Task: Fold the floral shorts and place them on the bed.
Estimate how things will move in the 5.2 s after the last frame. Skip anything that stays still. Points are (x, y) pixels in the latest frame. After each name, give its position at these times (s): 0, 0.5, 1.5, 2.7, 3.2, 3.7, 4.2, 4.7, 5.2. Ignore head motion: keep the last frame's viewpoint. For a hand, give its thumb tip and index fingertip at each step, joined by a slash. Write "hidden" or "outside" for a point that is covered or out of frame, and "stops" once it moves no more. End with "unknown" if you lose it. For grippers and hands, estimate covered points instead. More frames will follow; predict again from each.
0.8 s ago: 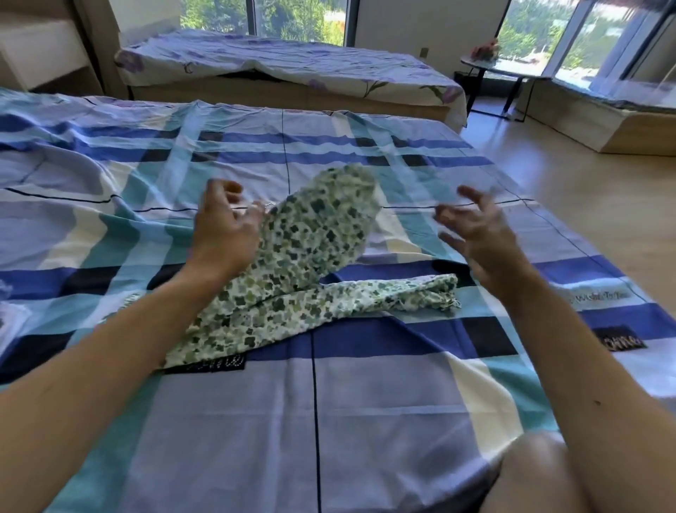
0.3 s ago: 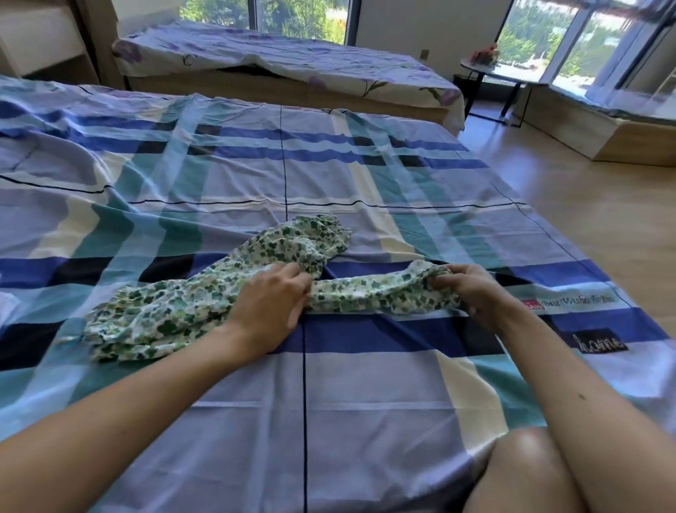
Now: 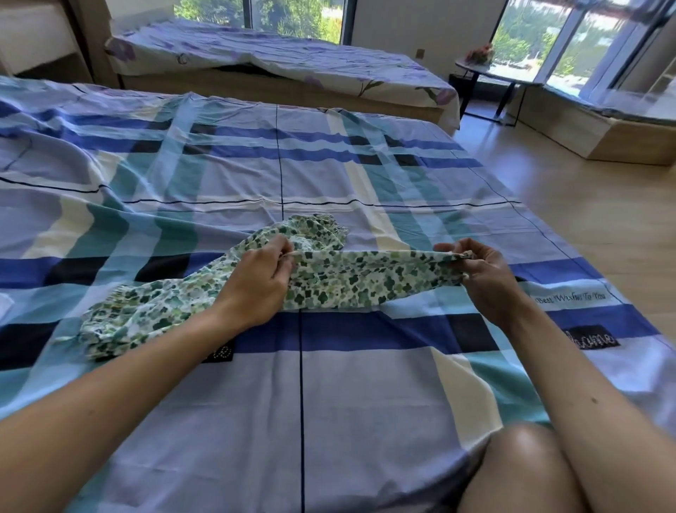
green floral shorts: (290, 280) (273, 296) (282, 312) (267, 309) (265, 322) (281, 317) (270, 330) (257, 326) (254, 320)
left hand: (293, 253)/(293, 264) (303, 347)/(298, 353) (259, 268)/(265, 260) (325, 339)/(336, 312) (321, 350)/(311, 289) (346, 355)/(357, 313) (302, 254)/(328, 280) (274, 317)/(258, 280) (310, 346)/(316, 300)
right hand: (447, 268)/(454, 260) (486, 321)/(475, 317) (404, 268)/(413, 251) (401, 273)/(404, 257) (435, 314)/(457, 292) (447, 313)/(448, 315) (373, 269)/(378, 240) (352, 310)/(377, 295) (346, 331)/(358, 299)

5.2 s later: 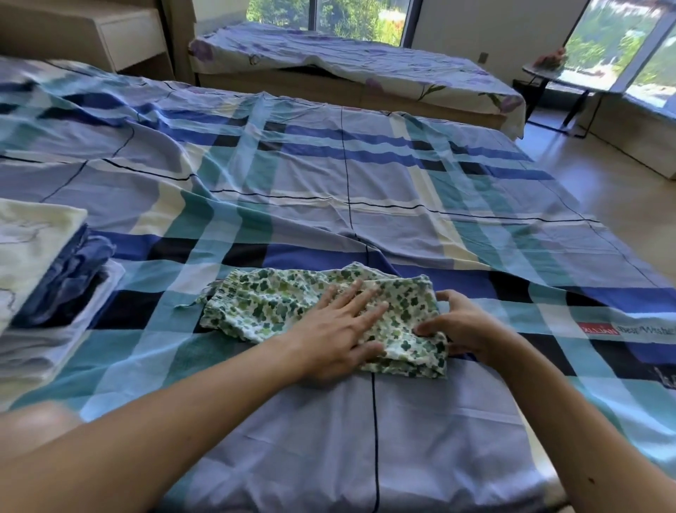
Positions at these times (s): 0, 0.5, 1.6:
green floral shorts: (322, 312) (277, 309) (239, 264)
left hand: (381, 344)/(387, 300) (260, 215)/(287, 249) (208, 234)/(193, 228)
right hand: (413, 334)/(424, 305) (284, 264)/(295, 232) (273, 260)/(250, 233)

